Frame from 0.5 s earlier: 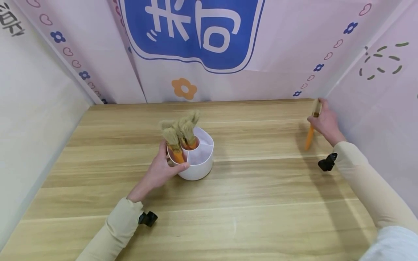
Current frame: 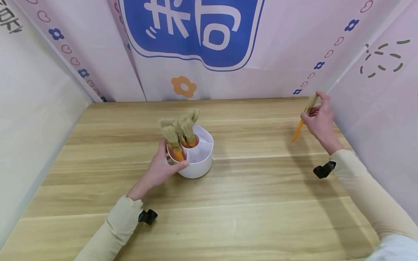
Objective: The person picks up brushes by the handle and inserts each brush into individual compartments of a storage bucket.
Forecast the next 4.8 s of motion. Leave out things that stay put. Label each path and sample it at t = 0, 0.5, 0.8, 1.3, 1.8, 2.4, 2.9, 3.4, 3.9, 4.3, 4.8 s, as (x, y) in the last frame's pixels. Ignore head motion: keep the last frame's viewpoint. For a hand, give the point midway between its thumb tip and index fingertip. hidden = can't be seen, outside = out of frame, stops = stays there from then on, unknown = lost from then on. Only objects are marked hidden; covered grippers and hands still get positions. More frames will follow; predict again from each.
paintbrush with orange handle: (304, 118) (288, 122) (280, 125) (271, 127) (257, 129) (244, 127) (234, 124) (227, 116) (204, 126) (202, 133) (200, 143)
right hand: (304, 102) (287, 107) (279, 108) (269, 111) (254, 112) (241, 111) (230, 108) (224, 100) (199, 111) (195, 118) (190, 131)

